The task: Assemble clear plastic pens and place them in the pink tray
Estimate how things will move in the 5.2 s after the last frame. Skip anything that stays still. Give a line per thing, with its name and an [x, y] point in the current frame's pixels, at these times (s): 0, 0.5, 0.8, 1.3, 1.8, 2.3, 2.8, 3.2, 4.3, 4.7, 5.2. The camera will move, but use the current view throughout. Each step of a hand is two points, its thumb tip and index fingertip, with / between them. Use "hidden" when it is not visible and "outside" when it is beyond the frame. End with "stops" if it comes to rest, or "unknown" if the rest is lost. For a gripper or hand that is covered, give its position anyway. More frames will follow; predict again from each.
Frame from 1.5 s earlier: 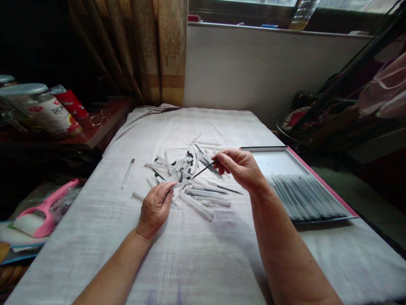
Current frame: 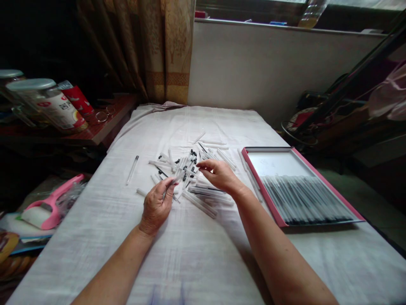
clear pen barrel: [174, 182] [169, 180] [173, 185] [184, 191] [189, 189] [192, 189] [192, 191] [194, 193] [192, 191] stops
small black pen tip: hidden [193, 171] [203, 171] [211, 183] [208, 184] [206, 188] stops
left hand: [174, 187]/[176, 179] [170, 184]/[171, 177] [176, 189]/[179, 181] [183, 195]/[189, 187] [184, 197]/[190, 188] [185, 197]/[192, 188] [185, 198]/[193, 190] [185, 199]/[194, 192] [185, 198]/[192, 190] stops
right hand: [199, 171]/[193, 168] [194, 173]/[195, 173] [204, 173]/[203, 172] [211, 185]/[209, 181] [208, 184]/[209, 184] [204, 189]/[205, 186] [205, 192]/[206, 196] [206, 190]/[212, 203] [206, 193]/[204, 192] stops

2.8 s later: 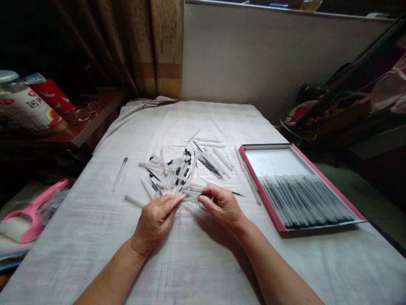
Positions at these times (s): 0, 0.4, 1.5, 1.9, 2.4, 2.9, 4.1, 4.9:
clear pen barrel: [185, 197] [187, 199] [185, 198] [184, 197] [185, 196] [176, 192] [181, 204] [182, 206]
left hand: [177, 205]/[186, 196] [178, 207]/[188, 199] [177, 205]/[185, 196] [178, 206]/[185, 197] [177, 204]/[185, 196] [168, 192]/[174, 192] [185, 210]/[190, 200] [185, 211]/[191, 201]
right hand: [199, 198]/[201, 202] [200, 196]/[207, 210] [201, 199]/[199, 197] [201, 199]/[199, 198] [200, 197]/[198, 200] [203, 194]/[201, 192] [207, 198]/[202, 194] [205, 193]/[206, 188]

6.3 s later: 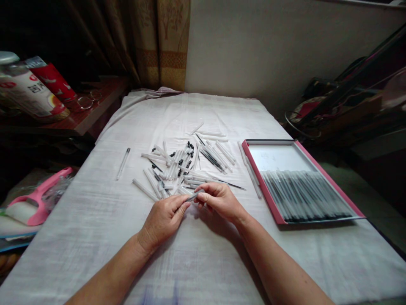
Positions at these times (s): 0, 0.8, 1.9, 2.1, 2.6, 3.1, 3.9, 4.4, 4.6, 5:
clear pen barrel: [188, 199] [227, 175] [299, 182] hidden hidden hidden hidden hidden hidden hidden
clear pen barrel: hidden hidden hidden [206, 175] [205, 177] [203, 178] [173, 182] [184, 201] [185, 201] [185, 204]
black ink refill: [230, 184] [230, 184] [230, 184] [230, 184] hidden hidden [228, 177] [234, 169] [226, 174] [208, 185]
left hand: [189, 204]/[197, 198] [184, 195]/[187, 189] [183, 196]/[188, 192] [182, 195]/[186, 192] [176, 192]/[178, 196] [181, 193]/[185, 186] [175, 186]/[178, 183] [192, 201]/[191, 196] [192, 202]/[193, 197] [192, 203]/[195, 199]
right hand: [194, 196]/[193, 195] [245, 160]/[238, 161] [291, 169]/[291, 166] [287, 161]/[284, 160] [216, 184]/[216, 183] [209, 186]/[208, 185] [233, 178]/[233, 179] [227, 172]/[227, 169] [217, 179]/[218, 175] [203, 190]/[201, 187]

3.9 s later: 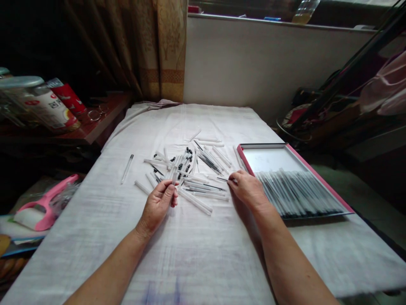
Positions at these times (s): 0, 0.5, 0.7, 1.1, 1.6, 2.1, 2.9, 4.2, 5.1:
clear pen barrel: [173, 181] [183, 198] [184, 198] [185, 201] [175, 194] [163, 184] [171, 188] [184, 199] [185, 199]
black ink refill: [225, 180] [227, 169] [220, 173] [205, 184] hidden hidden hidden hidden hidden
small black pen tip: hidden hidden hidden hidden hidden [194, 166] [195, 173] [194, 194] [195, 194]
left hand: [176, 186]/[178, 185] [190, 199]/[190, 197] [191, 200]/[192, 197] [191, 201]/[194, 199] [176, 191]/[181, 187] [166, 182]/[169, 179] [180, 191]/[180, 184] [191, 203]/[193, 195] [191, 204]/[193, 196]
right hand: [230, 180]/[230, 181] [221, 171]/[221, 170] [212, 177]/[213, 175] [200, 188]/[199, 186] [206, 185]/[201, 182] [196, 169]/[192, 167] [194, 170]/[189, 170] [195, 192]/[194, 197] [196, 191]/[197, 199]

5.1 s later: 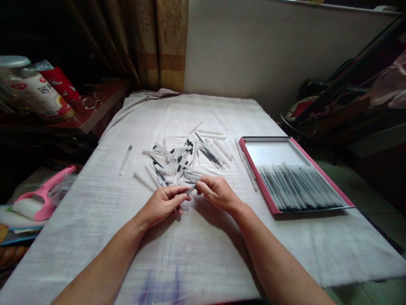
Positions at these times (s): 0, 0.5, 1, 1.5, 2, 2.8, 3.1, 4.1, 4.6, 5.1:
clear pen barrel: [185, 191] [185, 191] [186, 193] [186, 192] [181, 176] [173, 177] [180, 179] [190, 187] [189, 186] [197, 176]
clear pen cap: hidden hidden hidden hidden hidden [190, 166] [200, 168] [202, 180] [200, 180] hidden
left hand: [191, 196]/[193, 188] [191, 196]/[193, 188] [191, 196]/[193, 188] [191, 198]/[193, 189] [175, 182]/[175, 176] [177, 181]/[176, 178] [181, 187]/[183, 180] [185, 193]/[190, 189] [184, 192]/[190, 187] [185, 189]/[188, 183]
right hand: [197, 184]/[197, 191] [198, 186]/[195, 189] [198, 187]/[194, 186] [197, 187]/[196, 191] [204, 172]/[203, 175] [191, 170]/[191, 169] [203, 169]/[204, 168] [199, 182]/[199, 183] [197, 181]/[197, 182] [211, 163]/[208, 166]

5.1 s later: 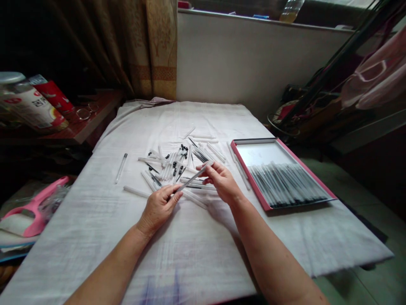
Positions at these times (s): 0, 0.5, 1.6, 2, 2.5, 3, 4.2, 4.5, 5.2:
clear pen barrel: [192, 180] [301, 172] hidden hidden hidden hidden hidden hidden hidden
clear pen barrel: hidden hidden [195, 173] [194, 173] [175, 183] [167, 181] [179, 184] [180, 185] [162, 174]
black ink refill: hidden [208, 182] [208, 182] [206, 181] [204, 180] [203, 180] [198, 166] [196, 165] hidden
left hand: [181, 193]/[184, 187] [183, 196]/[186, 192] [181, 196]/[186, 193] [181, 196]/[186, 193] [173, 182]/[175, 182] [172, 181]/[172, 183] [181, 190]/[180, 188] [181, 191]/[181, 189] [164, 180]/[166, 179]
right hand: [204, 166]/[202, 169] [288, 151]/[287, 145] [263, 159]/[257, 152] [200, 173]/[202, 174] [188, 187]/[185, 187] [212, 180]/[210, 181] [197, 163]/[200, 159] [192, 167]/[193, 165] [183, 166]/[183, 168]

